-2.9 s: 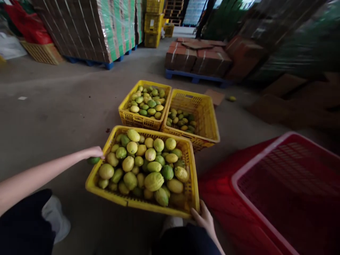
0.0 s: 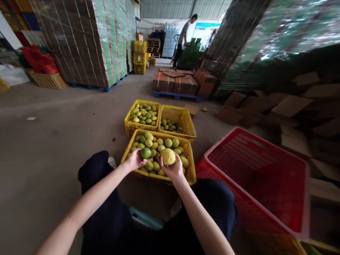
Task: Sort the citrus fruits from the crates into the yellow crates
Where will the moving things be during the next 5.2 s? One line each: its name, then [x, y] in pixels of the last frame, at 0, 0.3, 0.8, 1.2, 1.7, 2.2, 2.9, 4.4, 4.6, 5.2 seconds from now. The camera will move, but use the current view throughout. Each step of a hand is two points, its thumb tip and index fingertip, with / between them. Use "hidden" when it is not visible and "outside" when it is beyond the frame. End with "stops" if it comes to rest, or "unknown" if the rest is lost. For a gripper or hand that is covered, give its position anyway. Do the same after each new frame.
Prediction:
small dark green citrus: [146, 153] [159, 139] [165, 132] [164, 129] [165, 134] [166, 131] [163, 132] [155, 136] stops
large wrinkled yellow-green citrus: [168, 157] [176, 139] [178, 134] [177, 132] [180, 132] [180, 131] [175, 137] [171, 142] [173, 142] [170, 140]
left hand: [142, 149]/[149, 150] [158, 136]/[160, 135] [165, 137]/[167, 126] [166, 131]/[163, 125] [169, 139]/[165, 132] [170, 139]/[167, 127] [163, 126]/[165, 133] [153, 132]/[157, 131] [154, 131]/[156, 133] [152, 133]/[158, 134]
right hand: [173, 149]/[166, 152] [181, 135]/[175, 136] [172, 138]/[181, 131] [170, 137]/[178, 131] [172, 136]/[182, 131] [173, 135]/[183, 127] [178, 129]/[170, 135] [174, 136]/[171, 136] [178, 137]/[175, 136] [174, 136]/[167, 136]

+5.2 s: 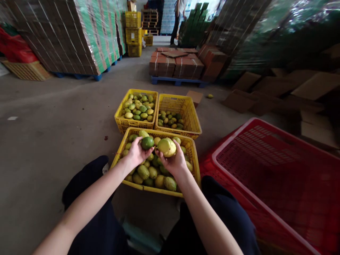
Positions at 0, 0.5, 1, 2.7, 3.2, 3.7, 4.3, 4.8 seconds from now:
large wrinkled yellow-green citrus: [167, 147] [170, 143] [172, 146] [183, 162] [167, 161] hidden hidden hidden
left hand: [143, 137]/[151, 139] [158, 144]/[153, 130] [145, 131]/[152, 132] [136, 154]/[132, 154] [131, 172]/[131, 166] [133, 171]/[133, 166] [132, 158]/[136, 146] [137, 154]/[136, 144]
right hand: [171, 141]/[163, 141] [166, 144]/[177, 136] [179, 136]/[171, 136] [188, 154]/[184, 152] [169, 150]/[169, 152] [180, 145]/[177, 141] [193, 143]/[191, 138] [185, 144]/[186, 140]

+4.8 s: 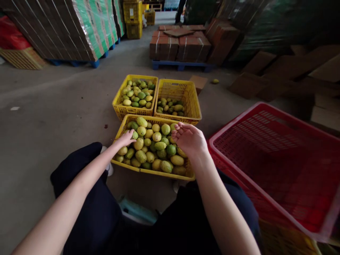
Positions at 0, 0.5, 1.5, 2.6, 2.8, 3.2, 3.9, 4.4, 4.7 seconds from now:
large bumpy light green citrus: [134, 135] [155, 133] [183, 127] [155, 121] [156, 121] [155, 121] [158, 119] [154, 123] [156, 126]
smooth yellow-green citrus: hidden hidden [155, 124] [138, 120] [138, 120] [138, 119] [141, 117] [139, 121] [140, 125]
left hand: [135, 140]/[135, 130] [150, 127]/[152, 123] [154, 124]/[155, 125] [143, 130]/[140, 112] [143, 130]/[142, 111] [143, 131]/[142, 111] [136, 119]/[139, 114] [142, 119]/[142, 113] [141, 115]/[146, 116]
right hand: [180, 127]/[181, 122] [155, 122]/[149, 125] [190, 120]/[187, 118] [149, 129]/[156, 108] [150, 128]/[156, 108] [149, 129]/[155, 109] [164, 114]/[158, 114] [150, 122]/[152, 117] [152, 120]/[154, 121]

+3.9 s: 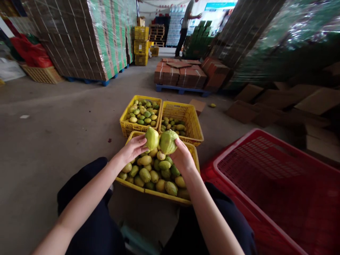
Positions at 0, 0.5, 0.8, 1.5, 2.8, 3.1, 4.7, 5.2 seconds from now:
large bumpy light green citrus: [168, 142] [164, 144] [165, 147] [153, 154] [164, 155] [166, 154] [167, 153] [165, 150]
smooth yellow-green citrus: [152, 138] [149, 141] [150, 145] [143, 146] [148, 143] [148, 142] [149, 149] [149, 147]
left hand: [148, 139]/[150, 135] [152, 139]/[152, 133] [152, 136]/[156, 136] [140, 136]/[143, 138] [144, 136]/[150, 138] [144, 136]/[151, 136] [147, 136]/[152, 139] [147, 139]/[153, 136]
right hand: [175, 138]/[167, 136] [161, 144]/[162, 138] [163, 142]/[164, 142] [161, 144]/[153, 144] [165, 147]/[163, 145] [170, 143]/[167, 144] [173, 143]/[171, 146] [171, 141]/[167, 141]

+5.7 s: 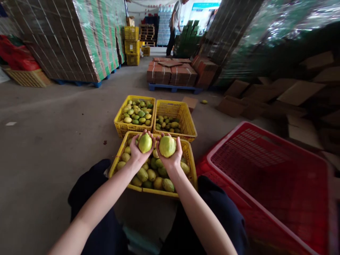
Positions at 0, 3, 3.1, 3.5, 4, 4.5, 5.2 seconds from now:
large bumpy light green citrus: [167, 146] [165, 141] [170, 121] hidden hidden hidden hidden
large pale yellow citrus: hidden [142, 138] [142, 138] [142, 138] [142, 138] [146, 138] [181, 149]
left hand: [141, 134]/[144, 129] [124, 166]/[123, 163] [126, 166]/[125, 164] [135, 170]/[133, 167] [146, 144]/[140, 136] [149, 144]/[144, 132] [144, 163]/[145, 154]
right hand: [175, 136]/[170, 134] [170, 132]/[168, 133] [175, 126]/[172, 127] [165, 151]/[161, 148] [177, 142]/[178, 139] [179, 142]/[181, 139] [186, 141]/[179, 139]

